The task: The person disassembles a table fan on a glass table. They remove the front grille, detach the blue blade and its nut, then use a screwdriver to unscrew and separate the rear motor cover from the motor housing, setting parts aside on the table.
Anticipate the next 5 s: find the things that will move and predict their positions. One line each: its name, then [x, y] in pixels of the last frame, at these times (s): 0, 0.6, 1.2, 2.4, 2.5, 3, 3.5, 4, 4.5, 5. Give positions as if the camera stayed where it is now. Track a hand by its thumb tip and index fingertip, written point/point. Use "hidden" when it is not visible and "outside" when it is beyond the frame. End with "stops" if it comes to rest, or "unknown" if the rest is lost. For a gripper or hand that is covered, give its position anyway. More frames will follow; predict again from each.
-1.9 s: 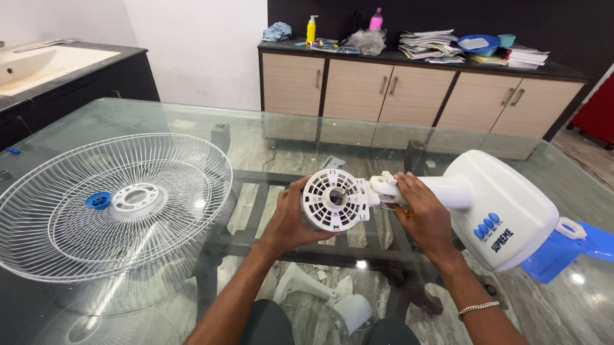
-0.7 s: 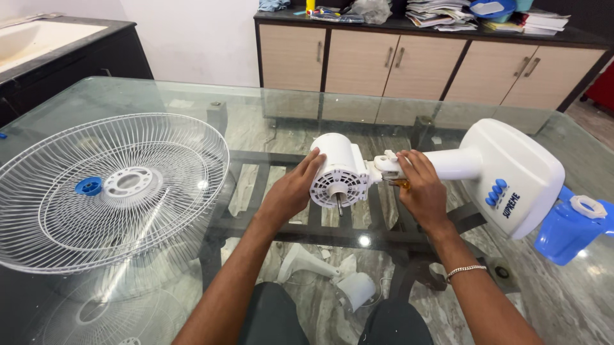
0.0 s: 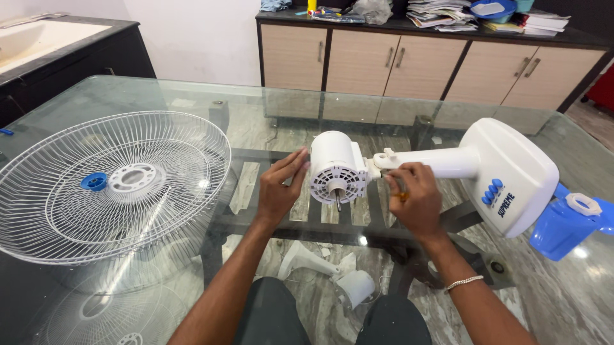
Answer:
white table fan body: [441, 162] [441, 163] [440, 164] [444, 161] [450, 161] [458, 165] [469, 160] [462, 160] [462, 160] [453, 157]
yellow screwdriver: [401, 196] [394, 192] [389, 173] [381, 158] [388, 143] [379, 140] [378, 143] [377, 145] [371, 154] [377, 156]
left hand: [306, 166]/[307, 150] [339, 220]/[333, 152] [347, 196]/[332, 152] [346, 179]/[329, 138] [346, 180]/[329, 140] [347, 181]/[328, 146] [344, 186]/[330, 143] [343, 183]/[329, 144] [343, 185]/[331, 144] [346, 180]/[329, 137]
right hand: [388, 179]/[391, 172] [381, 192]/[386, 172] [382, 178]/[386, 162] [383, 164]/[379, 147] [387, 159]/[386, 136] [383, 143]/[385, 134] [389, 147]/[389, 137] [383, 152]/[385, 139] [376, 157]/[380, 146] [380, 163]/[379, 149]

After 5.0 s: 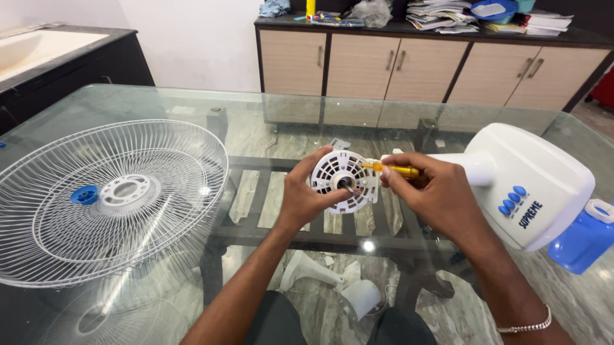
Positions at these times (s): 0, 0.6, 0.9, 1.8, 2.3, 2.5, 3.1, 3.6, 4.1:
white table fan body: [465, 168] [458, 168] [454, 170] [446, 170] stops
yellow screwdriver: [383, 168] [378, 175] [376, 180] [372, 189] [363, 181] [367, 187] [361, 183] [359, 181] [373, 189]
right hand: [387, 175]/[384, 159] [378, 178]/[376, 169] [374, 183]/[375, 174] [365, 190]/[370, 181] [364, 190]/[367, 178] [366, 190]/[370, 185] [363, 192]/[371, 187] [378, 193]/[367, 177] [370, 191]/[372, 182]

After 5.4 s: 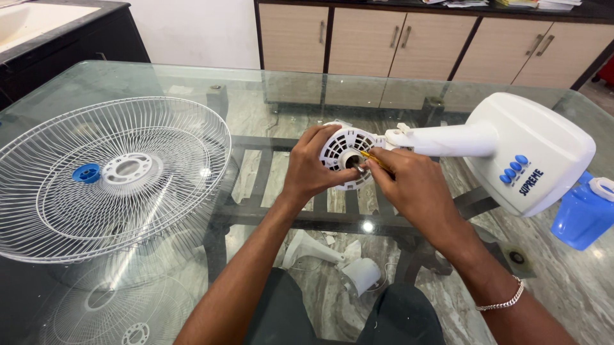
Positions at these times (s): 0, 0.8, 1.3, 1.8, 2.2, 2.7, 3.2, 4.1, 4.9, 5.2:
white table fan body: [451, 140] [469, 131] [453, 140] [452, 140] [453, 140] [452, 140] [458, 138] [458, 139] [452, 141] [453, 140]
yellow screwdriver: [373, 159] [401, 143] [386, 156] [383, 155] [382, 156] [381, 156] [365, 145] [397, 146] [377, 153] [375, 152]
right hand: [368, 165]/[371, 152] [398, 148]/[398, 135] [378, 155]/[377, 152] [375, 158]/[378, 148] [374, 160]/[380, 145] [372, 163]/[377, 145] [380, 158]/[369, 142] [389, 152]/[393, 138] [377, 153]/[378, 150] [375, 152]/[376, 146]

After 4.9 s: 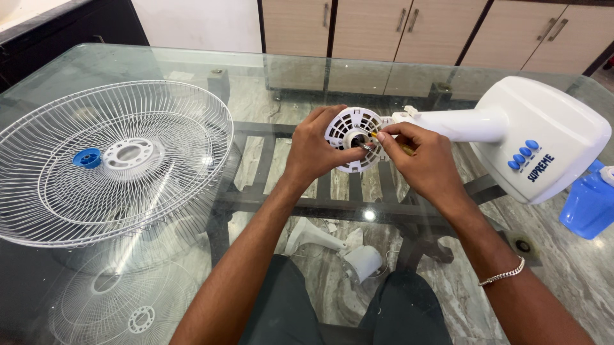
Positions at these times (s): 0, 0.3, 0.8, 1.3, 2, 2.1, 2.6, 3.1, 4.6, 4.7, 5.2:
yellow screwdriver: [382, 138] [380, 136] [368, 130] [381, 122] [379, 138] [379, 138] [378, 137] [375, 138] [384, 125] [379, 133] [373, 137]
right hand: [382, 138]/[383, 135] [380, 136]/[381, 131] [388, 139]/[374, 125] [389, 128]/[389, 120] [386, 136]/[379, 142] [385, 137]/[381, 140] [381, 141]/[382, 133] [379, 142]/[380, 134] [391, 131]/[391, 122] [385, 135]/[385, 126] [374, 140]/[379, 135]

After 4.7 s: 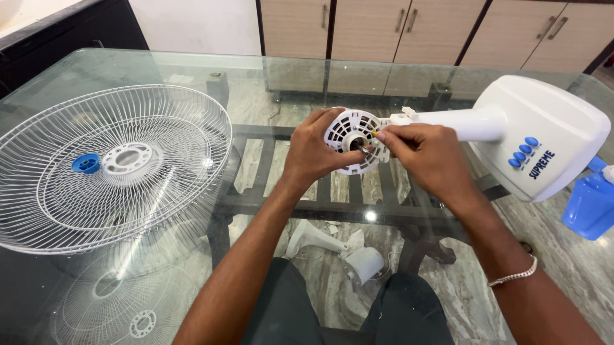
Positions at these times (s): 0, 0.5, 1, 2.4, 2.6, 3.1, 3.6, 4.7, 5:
right hand: [383, 137]/[383, 128] [373, 142]/[377, 136] [380, 148]/[380, 136] [379, 137]/[378, 138] [377, 138]/[377, 140] [375, 149]/[380, 137] [384, 135]/[387, 127] [377, 151]/[378, 138] [377, 151]/[380, 138]

